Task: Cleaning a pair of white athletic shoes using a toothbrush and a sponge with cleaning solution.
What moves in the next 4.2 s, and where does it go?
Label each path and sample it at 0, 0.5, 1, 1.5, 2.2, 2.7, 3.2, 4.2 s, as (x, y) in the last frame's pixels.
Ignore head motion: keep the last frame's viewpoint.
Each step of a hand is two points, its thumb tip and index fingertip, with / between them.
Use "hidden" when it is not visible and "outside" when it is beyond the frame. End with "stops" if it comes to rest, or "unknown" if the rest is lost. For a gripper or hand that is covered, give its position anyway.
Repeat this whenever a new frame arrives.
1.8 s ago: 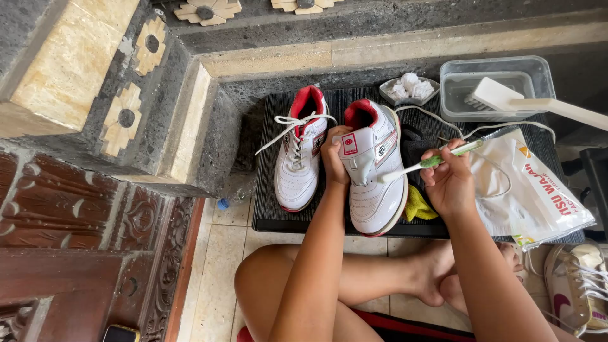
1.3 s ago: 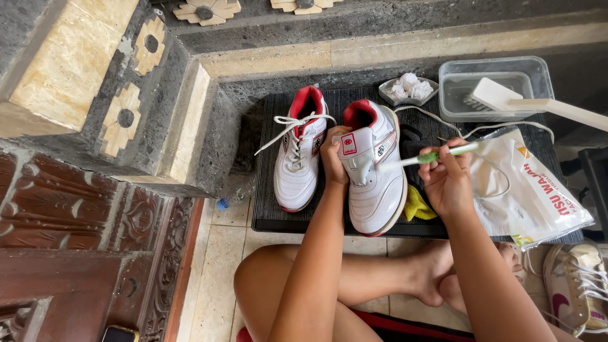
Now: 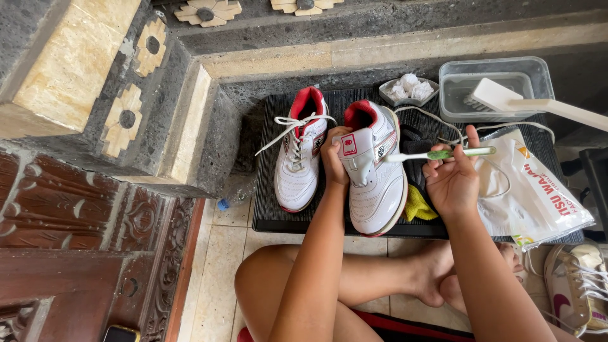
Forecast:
right hand: (460, 147)/(471, 129) (460, 147)/(468, 129) (464, 147)/(472, 131) (466, 146)/(473, 132) (470, 147)/(475, 138) (471, 145)/(476, 146) (471, 146)/(475, 148) (471, 147)/(470, 150)

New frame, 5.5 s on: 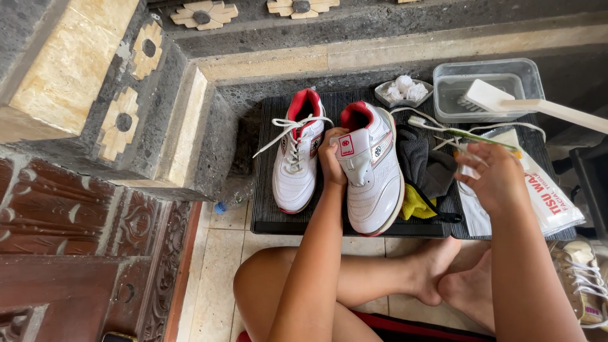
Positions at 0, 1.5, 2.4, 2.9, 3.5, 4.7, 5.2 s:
right hand: (488, 147)/(477, 146) (413, 149)/(402, 132) (399, 197)/(376, 186) (461, 151)/(458, 154) (412, 188)/(393, 177) (397, 186)/(383, 165) (391, 215)/(379, 193)

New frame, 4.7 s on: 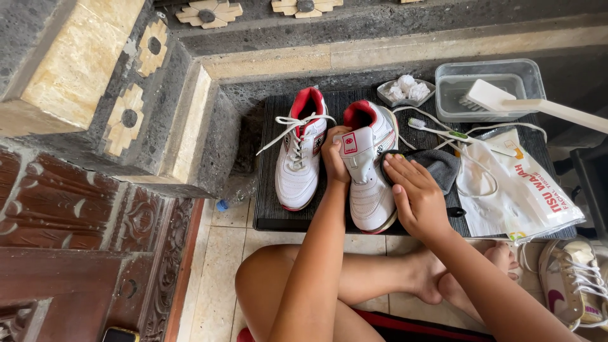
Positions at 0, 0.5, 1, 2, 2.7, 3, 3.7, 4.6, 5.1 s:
gray and yellow cleaning cloth: (430, 170) (423, 173) (424, 168) (426, 173) (424, 176) (421, 180) stops
left hand: (338, 140)/(352, 141) (339, 141)/(352, 141) (339, 139)/(353, 138) (338, 140)/(352, 141) (336, 140)/(350, 142) (337, 140)/(351, 141) (337, 139)/(353, 137) (345, 139)/(354, 141) (360, 140)/(357, 145)
right hand: (398, 184)/(384, 163) (391, 213)/(379, 191) (391, 198)/(377, 170) (413, 197)/(394, 176) (418, 232)/(388, 196) (400, 243)/(378, 204) (401, 236)/(380, 209) (386, 228)/(367, 205) (393, 229)/(369, 215)

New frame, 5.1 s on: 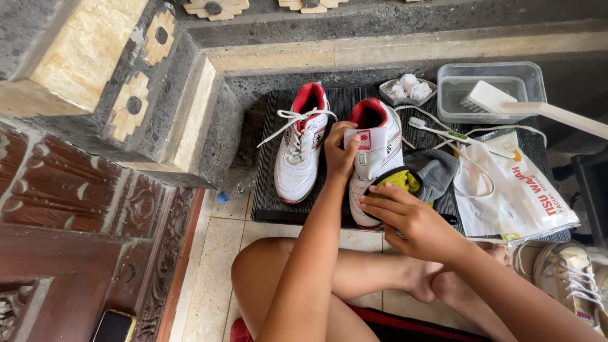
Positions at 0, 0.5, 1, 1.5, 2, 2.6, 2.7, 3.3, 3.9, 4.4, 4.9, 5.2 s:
white and red sneaker without laces: (374, 160) (375, 160) (375, 159) (375, 164) (374, 162) (366, 161) (368, 160) (405, 136) (390, 140) (374, 135) (375, 126) (382, 130)
gray and yellow cleaning cloth: (418, 179) (421, 174) (410, 181) (426, 175) (425, 177) (427, 166) (428, 165) (380, 196) (427, 177) (425, 176) (423, 172) (422, 171)
left hand: (359, 136)/(356, 141) (359, 134)/(356, 141) (362, 136)/(357, 141) (359, 135)/(356, 141) (350, 133)/(355, 138) (328, 129)/(345, 124) (323, 127)/(341, 122) (363, 95)/(381, 89) (358, 136)/(383, 126) (348, 118)/(374, 117) (363, 115)/(338, 104) (371, 116)/(347, 100)
right hand: (386, 223)/(364, 208) (377, 186)/(371, 177) (364, 230)/(358, 227) (407, 211)/(399, 202) (392, 218)/(385, 202) (397, 184)/(398, 162) (404, 179)/(399, 159) (438, 147)/(430, 129) (421, 154)/(426, 152) (407, 179)/(403, 170) (388, 180)/(384, 166) (380, 190)/(374, 174)

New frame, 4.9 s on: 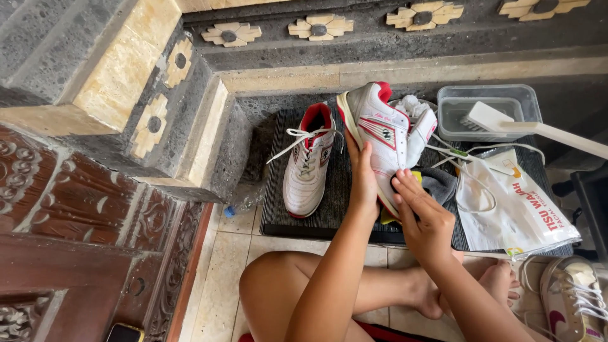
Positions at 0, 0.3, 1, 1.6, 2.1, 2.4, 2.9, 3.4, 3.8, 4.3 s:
white and red sneaker without laces: (383, 143) (390, 147) (392, 149) (400, 155) (398, 152) (389, 152) (387, 161) (388, 176) (379, 179) (373, 178)
gray and yellow cleaning cloth: (429, 186) (428, 185) (422, 179) (419, 169) (429, 190) (430, 189) (425, 191) (432, 192) (429, 189) (420, 195)
left hand: (372, 133)/(348, 122) (379, 133)/(356, 119) (387, 143)/(362, 121) (399, 157)/(376, 126) (381, 145)/(367, 125) (370, 149)/(368, 136) (365, 158)/(374, 158) (362, 172)/(388, 167) (359, 174)/(394, 171) (347, 178)/(356, 176)
right hand: (396, 193)/(392, 180) (389, 202)/(383, 188) (396, 197)/(387, 167) (408, 175)/(401, 144) (399, 220)/(401, 176) (405, 225)/(398, 187) (421, 184)/(416, 169) (412, 199)/(408, 196) (413, 195)/(404, 191) (457, 170)/(452, 153)

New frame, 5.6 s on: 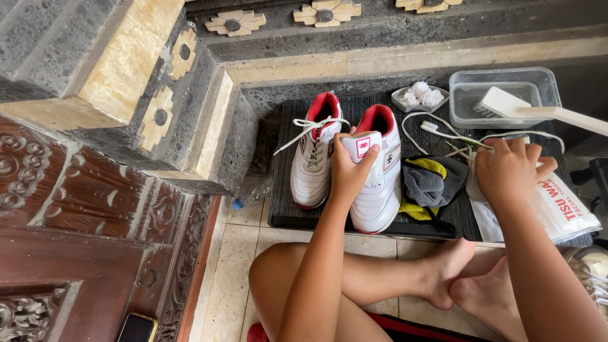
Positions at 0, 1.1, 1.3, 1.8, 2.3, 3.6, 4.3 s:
white and red sneaker without laces: (376, 171) (376, 170) (376, 170) (377, 170) (376, 170) (380, 167) (388, 166)
white and green toothbrush: (469, 141) (481, 120) (480, 120) (495, 115) (511, 112) (433, 152) (444, 149)
left hand: (376, 148)/(356, 142) (372, 145)/(366, 135) (371, 145)/(365, 135) (373, 144)/(357, 126) (375, 148)/(355, 127) (372, 134)/(371, 131) (379, 133)/(374, 131)
right hand: (488, 150)/(487, 146) (498, 132)/(496, 126) (499, 133)/(496, 124) (506, 131)/(506, 128) (516, 136)/(522, 128) (453, 152)/(449, 145) (472, 145)/(470, 139)

